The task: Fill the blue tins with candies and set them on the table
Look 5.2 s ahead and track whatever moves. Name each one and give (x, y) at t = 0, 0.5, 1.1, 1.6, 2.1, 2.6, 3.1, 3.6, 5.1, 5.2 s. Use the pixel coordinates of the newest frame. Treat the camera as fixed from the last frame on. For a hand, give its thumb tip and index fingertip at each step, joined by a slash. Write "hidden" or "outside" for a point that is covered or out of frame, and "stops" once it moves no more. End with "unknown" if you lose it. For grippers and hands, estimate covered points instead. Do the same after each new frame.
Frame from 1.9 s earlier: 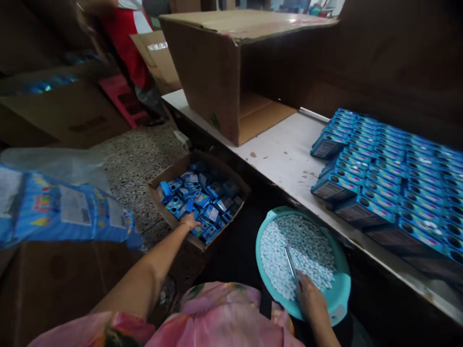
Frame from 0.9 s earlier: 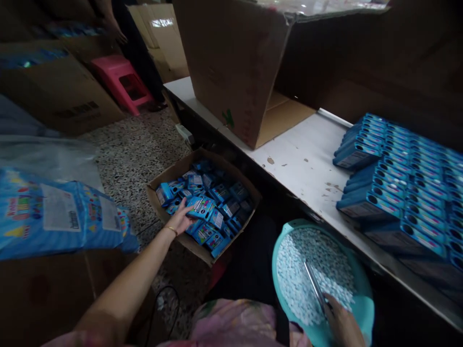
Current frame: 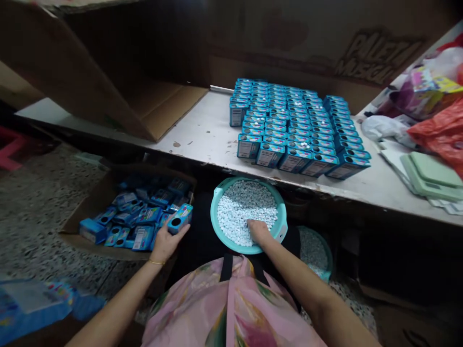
metal scoop: (248, 225) (247, 219) (251, 209) (268, 201) (246, 222) (247, 206) (258, 202) (244, 224) stops
blue candy tin: (179, 219) (216, 200) (234, 206) (224, 198) (217, 196) (231, 203) (227, 200) (220, 198) (224, 202) (223, 200)
left hand: (189, 226)/(182, 215) (221, 207)/(216, 196) (233, 213)/(239, 200) (228, 205)/(224, 194) (222, 202)/(217, 192) (231, 210)/(233, 196) (229, 207)/(227, 194) (225, 203)/(219, 193) (228, 207)/(224, 195) (227, 206)/(222, 195)
right hand: (255, 225)/(250, 224) (262, 225)/(256, 224) (265, 209)/(262, 213) (280, 208)/(275, 206) (254, 223)/(249, 220) (261, 210)/(256, 213) (274, 207)/(266, 204) (255, 226)/(247, 224) (251, 225)/(245, 223) (250, 227)/(244, 224)

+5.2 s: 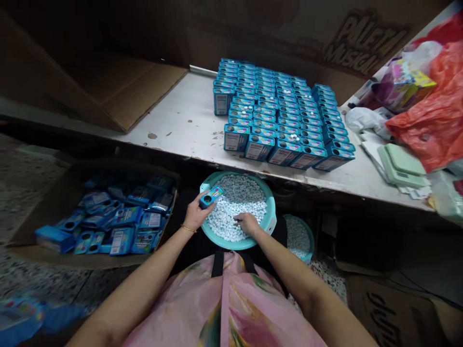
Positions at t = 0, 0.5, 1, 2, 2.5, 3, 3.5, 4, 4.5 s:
metal scoop: (233, 219) (238, 206) (235, 210) (231, 217) (235, 208) (240, 208) (254, 212) (245, 216) (249, 210)
blue candy tin: (211, 198) (216, 201) (219, 203) (203, 196) (218, 204) (217, 203) (219, 203) (208, 119) (218, 108)
left hand: (214, 204)/(209, 192) (217, 207)/(215, 193) (219, 209)/(220, 196) (210, 203)/(203, 192) (217, 211)/(219, 196) (215, 212)/(219, 197) (220, 209)/(217, 195) (213, 122)/(206, 111) (128, 171)/(121, 167)
right hand: (239, 222)/(233, 219) (253, 211)/(246, 210) unknown

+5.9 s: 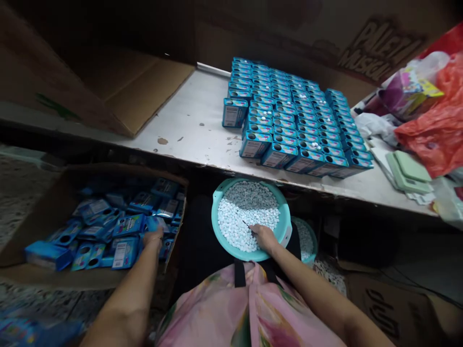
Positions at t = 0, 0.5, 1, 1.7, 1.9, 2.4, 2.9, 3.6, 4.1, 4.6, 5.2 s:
metal scoop: (248, 227) (242, 227) (265, 215) (258, 215) (261, 215) (249, 214) (249, 225) (261, 219) (264, 211) (262, 214) (260, 219)
blue candy tin: hidden (192, 248) (230, 226) (244, 212) (244, 211) (231, 213) (224, 209) (242, 214) (230, 209) (226, 208) (240, 212)
right hand: (257, 234)/(250, 230) (255, 230)/(246, 226) (283, 224)/(272, 219) (272, 210)/(266, 211) (274, 212)/(271, 213) (264, 224)/(258, 223) (267, 231)/(259, 230) (274, 218)/(271, 218) (276, 217)/(268, 214) unknown

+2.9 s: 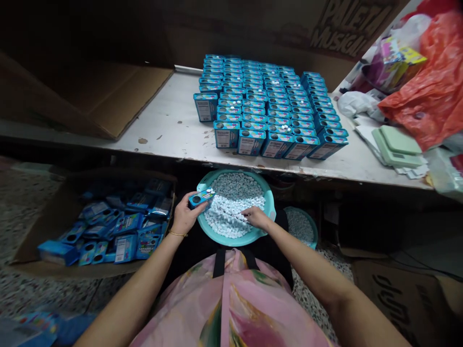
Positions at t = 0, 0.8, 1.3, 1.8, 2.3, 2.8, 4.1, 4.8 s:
metal scoop: (231, 213) (231, 203) (244, 199) (239, 201) (232, 203) (242, 198) hidden (239, 203)
blue candy tin: (201, 199) (221, 202) (207, 197) (204, 198) (219, 200) (216, 199) (217, 202) (218, 205)
left hand: (207, 203)/(200, 194) (223, 208)/(221, 197) (210, 203)/(205, 193) (208, 203)/(202, 193) (219, 205)/(218, 194) (216, 205)/(213, 194) (218, 208)/(216, 196) (221, 209)/(219, 198)
right hand: (249, 218)/(242, 217) (243, 201)/(243, 202) (256, 203)/(249, 201) unknown

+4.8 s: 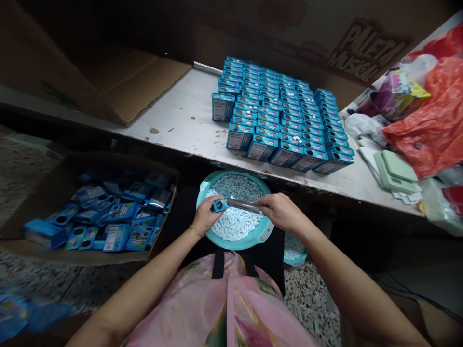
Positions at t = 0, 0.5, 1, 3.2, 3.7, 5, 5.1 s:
metal scoop: (245, 205) (237, 216) (241, 209) (236, 224) (239, 228) (244, 209) (247, 206)
blue candy tin: (220, 204) (210, 201) (218, 204) (222, 113) stops
blue candy tin: hidden hidden hidden hidden (135, 239) (203, 225) (216, 215)
left hand: (224, 209)/(223, 198) (213, 207)/(211, 195) (219, 209)/(218, 197) unknown
right hand: (263, 209)/(255, 209) (247, 218)/(242, 217) (256, 211)/(246, 210) (247, 226)/(237, 222) (240, 231)/(234, 230) (260, 218)/(251, 213) (266, 214)/(256, 210)

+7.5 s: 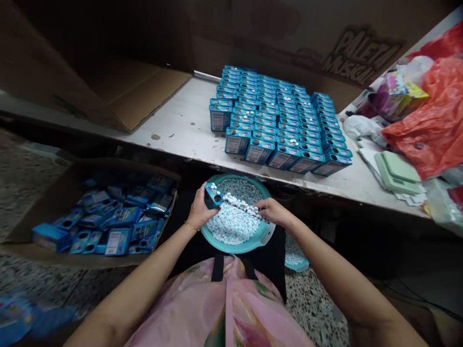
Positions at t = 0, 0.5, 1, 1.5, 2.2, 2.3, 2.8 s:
metal scoop: (243, 205) (235, 203) (248, 208) (235, 218) (238, 204) (236, 205) (254, 203)
left hand: (219, 207)/(207, 183) (222, 209)/(219, 185) (219, 208)/(210, 184) (216, 207)/(205, 182) (220, 209)/(215, 185) stops
right hand: (259, 215)/(248, 213) (250, 201)/(249, 203) (259, 213)/(254, 211) (248, 224)/(241, 222) (257, 206)/(251, 211) (255, 207)/(251, 208) (269, 208)/(264, 209)

